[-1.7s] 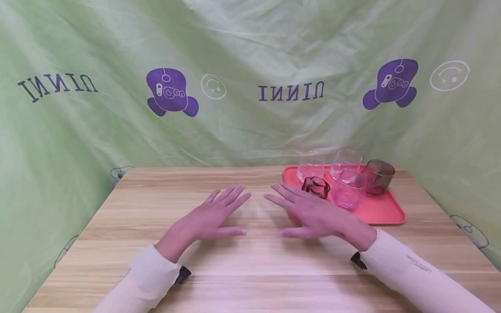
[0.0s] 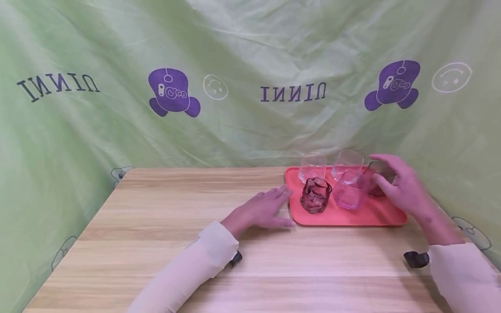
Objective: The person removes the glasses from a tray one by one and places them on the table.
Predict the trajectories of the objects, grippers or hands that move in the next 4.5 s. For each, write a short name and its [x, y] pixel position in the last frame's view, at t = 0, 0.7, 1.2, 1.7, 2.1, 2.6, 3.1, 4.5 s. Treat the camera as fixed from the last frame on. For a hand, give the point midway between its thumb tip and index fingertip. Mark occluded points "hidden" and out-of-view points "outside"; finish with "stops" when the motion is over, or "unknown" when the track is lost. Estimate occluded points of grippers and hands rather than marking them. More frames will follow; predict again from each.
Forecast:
red plastic tray: [345, 197] [345, 197] [345, 197] [345, 196] [345, 196] [336, 196] [324, 196] [322, 195]
dark textured glass: [315, 195] [315, 195] [315, 195] [316, 194] [315, 194] [306, 196] [294, 196] [292, 195]
clear faceted glass: [312, 168] [312, 168] [312, 168] [312, 167] [311, 167] [303, 169] [293, 168] [291, 167]
pink tinted glass: [350, 190] [350, 190] [350, 190] [349, 189] [349, 189] [339, 191] [328, 190] [326, 190]
clear faceted glass: [348, 166] [348, 166] [348, 166] [347, 165] [347, 165] [338, 167] [328, 168] [326, 166]
smoky brown glass: [380, 177] [380, 177] [380, 177] [379, 177] [378, 178] [369, 179] [357, 179] [354, 178]
right hand: [375, 167] [399, 176] [393, 192] [396, 195] [395, 194] [385, 196] [374, 196] [367, 207]

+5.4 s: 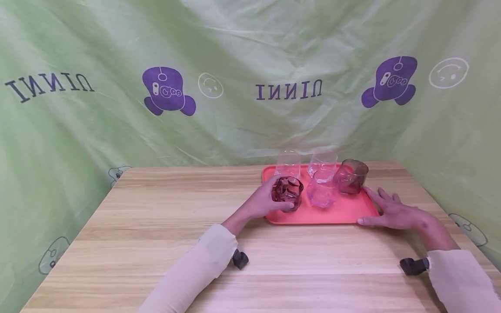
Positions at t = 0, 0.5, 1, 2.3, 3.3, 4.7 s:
dark textured glass: [287, 194] [288, 194] [287, 193] [276, 188] [209, 175] [160, 174]
left hand: [293, 191] [292, 191] [292, 191] [279, 184] [207, 170] [155, 170]

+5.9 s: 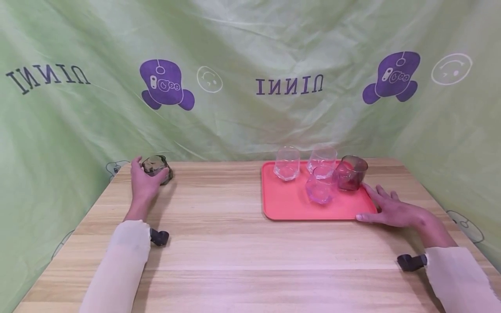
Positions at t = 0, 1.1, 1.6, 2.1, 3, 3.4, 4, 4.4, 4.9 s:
left hand: [151, 161] [219, 159] [255, 165] [274, 164] [287, 162] [289, 162] [289, 163] [288, 162] [282, 159]

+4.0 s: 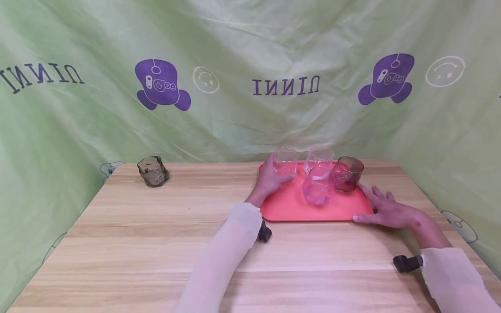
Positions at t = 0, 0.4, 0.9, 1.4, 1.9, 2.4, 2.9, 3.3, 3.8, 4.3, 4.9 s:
clear faceted glass: [285, 164] [284, 164] [279, 161] [262, 160] [240, 163] [217, 164] [202, 165] [192, 166] [188, 168] stops
left hand: [286, 164] [285, 163] [278, 159] [262, 158] [240, 162] [217, 164] [200, 165] [191, 166] [186, 168] stops

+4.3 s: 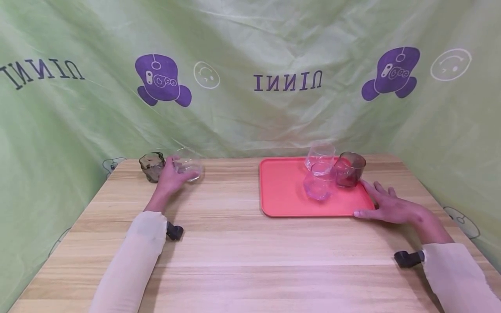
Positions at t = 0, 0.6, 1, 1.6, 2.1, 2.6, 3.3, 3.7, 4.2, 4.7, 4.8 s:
left hand: [187, 165] [186, 165] [184, 161] [184, 144] [214, 149] [261, 165] [300, 180] [315, 180] [322, 177] stops

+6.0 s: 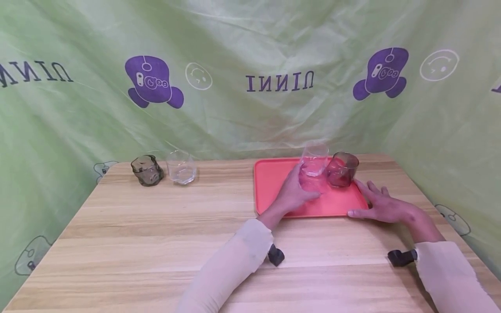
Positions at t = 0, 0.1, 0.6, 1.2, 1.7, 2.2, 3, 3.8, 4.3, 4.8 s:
pink tinted glass: [312, 181] [310, 180] [286, 171] [256, 166] [235, 163] [224, 164] stops
left hand: [314, 176] [312, 175] [289, 166] [257, 162] [237, 159] [224, 160] [221, 160] [221, 161] [219, 159] [222, 156]

